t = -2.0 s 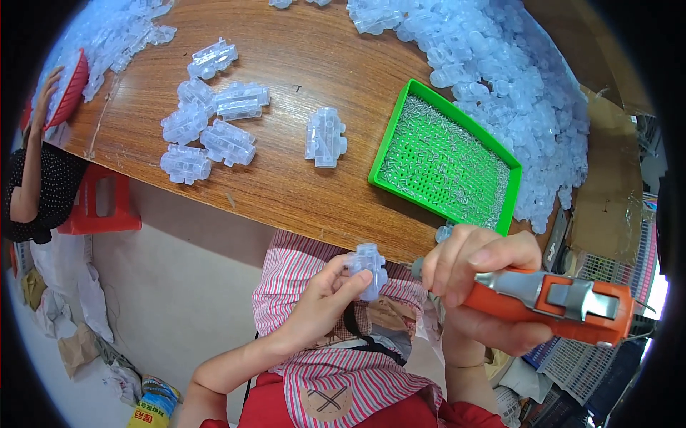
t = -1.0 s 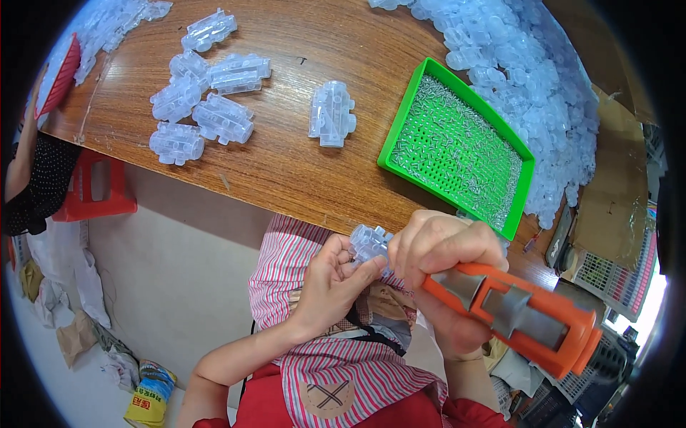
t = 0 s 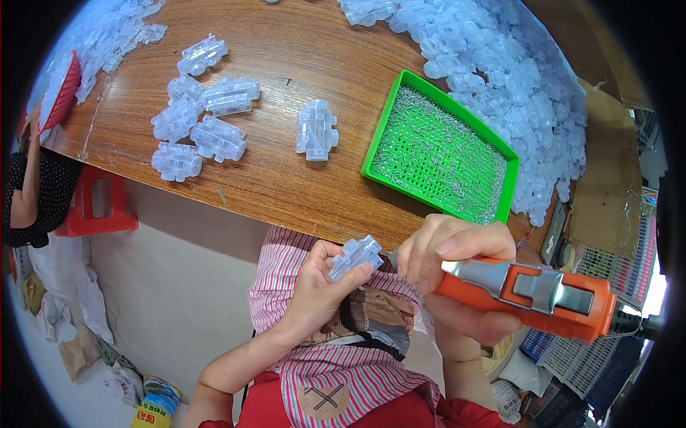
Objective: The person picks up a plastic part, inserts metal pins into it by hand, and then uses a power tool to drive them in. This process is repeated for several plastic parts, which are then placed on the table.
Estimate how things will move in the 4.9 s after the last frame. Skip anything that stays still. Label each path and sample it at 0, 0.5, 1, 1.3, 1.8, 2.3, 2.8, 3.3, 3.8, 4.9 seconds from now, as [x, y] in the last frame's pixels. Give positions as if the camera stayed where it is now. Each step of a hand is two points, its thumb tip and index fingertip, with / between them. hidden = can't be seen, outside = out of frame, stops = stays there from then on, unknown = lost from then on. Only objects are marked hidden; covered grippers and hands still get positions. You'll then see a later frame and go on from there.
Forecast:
orange electric screwdriver: [519, 294] [491, 297] [481, 300] [585, 259] [590, 252] [592, 268] [574, 278] [525, 295] [494, 305] [513, 298]
translucent plastic part: [356, 259] [357, 260] [357, 256] [328, 202] [360, 107] stops
translucent plastic part: [453, 236] [453, 236] [453, 236] [453, 236] [453, 236] [452, 249] [377, 280] [364, 263] [368, 262] [363, 256]
translucent plastic part: [316, 129] [316, 129] [316, 129] [316, 129] [375, 64] [358, 66] stops
left hand: [365, 267]/[350, 255] [369, 270]/[351, 256] [370, 266]/[352, 254] [337, 213]/[307, 184] [361, 127]/[347, 82] [429, 262]/[443, 244] [383, 297]/[372, 253] [372, 264]/[373, 265] [372, 263]/[374, 266] [365, 266]/[355, 251]
right hand: [474, 316]/[457, 253] [454, 325]/[409, 261] [412, 315]/[391, 247] [609, 302]/[552, 201] [601, 276]/[558, 201] [600, 293]/[564, 216] [589, 309]/[544, 227] [525, 350]/[460, 249] [447, 347]/[434, 261] [510, 353]/[442, 247]

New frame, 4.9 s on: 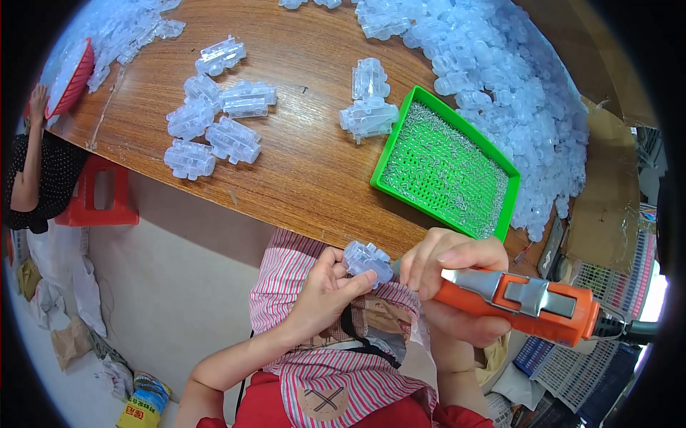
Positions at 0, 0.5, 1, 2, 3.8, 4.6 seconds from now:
orange electric screwdriver: [510, 302] [490, 303] [484, 304] [498, 300] [598, 264] [576, 274]
translucent plastic part: [368, 262] [368, 261] [367, 261] [365, 268] [353, 147] [353, 147]
translucent plastic part: [484, 260] [484, 260] [484, 260] [484, 260] [484, 260] [416, 292]
left hand: [368, 272]/[358, 258] [370, 274]/[361, 259] [371, 274]/[363, 261] [375, 271]/[362, 265] [461, 276]/[472, 258] [417, 303]/[412, 270]
right hand: [508, 353]/[446, 255] [476, 356]/[427, 265] [447, 340]/[404, 254] [492, 349]/[435, 251] [601, 267]/[572, 216] [580, 288]/[542, 229]

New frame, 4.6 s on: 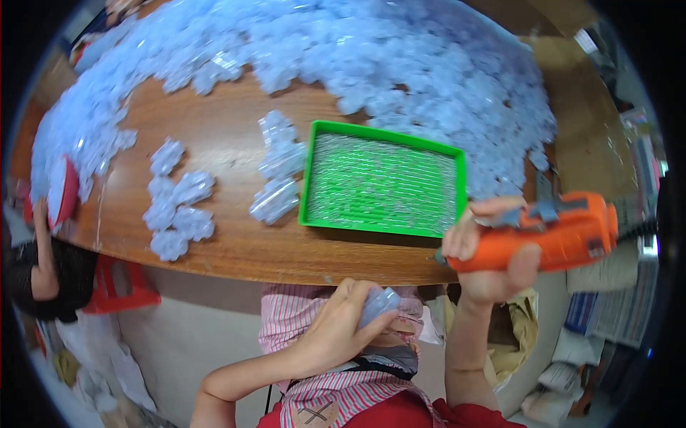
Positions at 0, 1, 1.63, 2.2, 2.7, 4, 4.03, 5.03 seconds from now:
orange electric screwdriver: [533, 238] [370, 311] [422, 304] [402, 304] [378, 317] [379, 310] [375, 313] [472, 174]
translucent plastic part: [378, 306] [331, 297] [332, 300] [338, 289] [336, 289] [329, 295] [328, 294] [318, 288]
left hand: [388, 315]/[375, 285] [335, 299]/[334, 301] [335, 300]/[337, 296] [336, 296]/[331, 290] [342, 298]/[332, 292] [340, 301]/[326, 296] [340, 302]/[326, 296] [327, 297]/[319, 277]
right hand: [538, 254]/[475, 203] [353, 363]/[329, 288] [468, 384]/[366, 260] [408, 359]/[340, 270] [368, 369]/[329, 286] [342, 333]/[327, 280] [345, 339]/[325, 281] [470, 213]/[407, 124]

